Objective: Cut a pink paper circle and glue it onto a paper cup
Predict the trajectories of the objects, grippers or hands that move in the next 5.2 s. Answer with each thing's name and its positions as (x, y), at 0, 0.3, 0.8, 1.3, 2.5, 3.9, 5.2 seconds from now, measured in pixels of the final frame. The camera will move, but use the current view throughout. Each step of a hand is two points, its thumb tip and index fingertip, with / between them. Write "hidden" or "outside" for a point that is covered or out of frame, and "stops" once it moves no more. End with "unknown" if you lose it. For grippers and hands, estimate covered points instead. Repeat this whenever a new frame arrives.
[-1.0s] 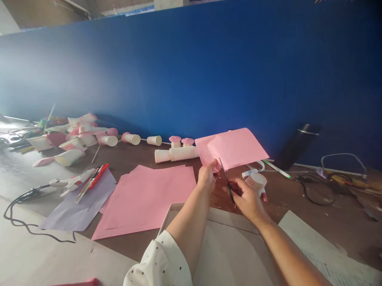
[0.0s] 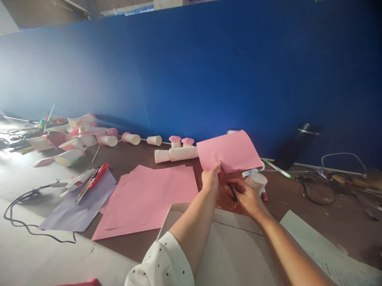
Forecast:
pink paper sheet: (230, 152) (231, 153) (231, 153) (231, 155) (233, 156) (233, 158) (235, 159)

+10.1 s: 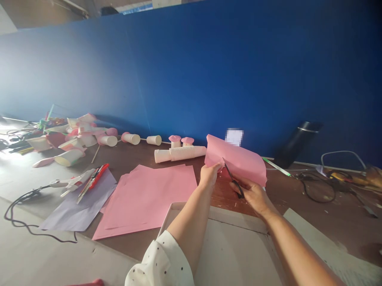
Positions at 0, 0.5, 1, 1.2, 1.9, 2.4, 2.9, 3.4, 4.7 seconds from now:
left hand: (223, 163)/(221, 164) (223, 163)/(221, 164) (224, 164)/(222, 165) (225, 163)/(222, 166) (225, 163)/(223, 165) (225, 162)/(222, 165) (225, 163)/(222, 165) (225, 164)/(223, 165) (226, 173)/(222, 174)
right hand: (231, 185)/(228, 175) (230, 186)/(227, 175) (232, 184)/(228, 176) (232, 182)/(229, 177) (233, 183)/(230, 178) (233, 182)/(230, 177) (233, 182)/(230, 178) (233, 182)/(228, 179) (228, 186)/(226, 185)

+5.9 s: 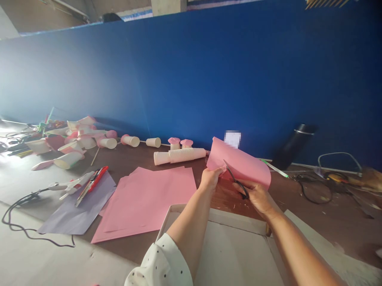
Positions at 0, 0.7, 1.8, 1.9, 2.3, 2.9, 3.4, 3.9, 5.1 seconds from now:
left hand: (227, 167)/(223, 170) (225, 167)/(222, 168) (224, 166)/(222, 167) (224, 166)/(222, 168) (222, 167)/(221, 166) stops

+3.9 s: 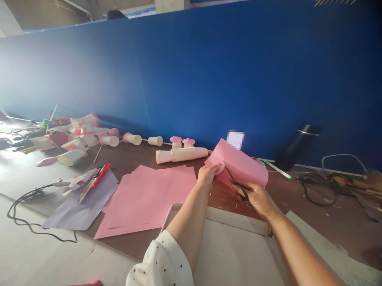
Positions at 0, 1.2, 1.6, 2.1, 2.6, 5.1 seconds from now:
pink paper sheet: (238, 164) (240, 166) (241, 165) (246, 168) (243, 169) (245, 171)

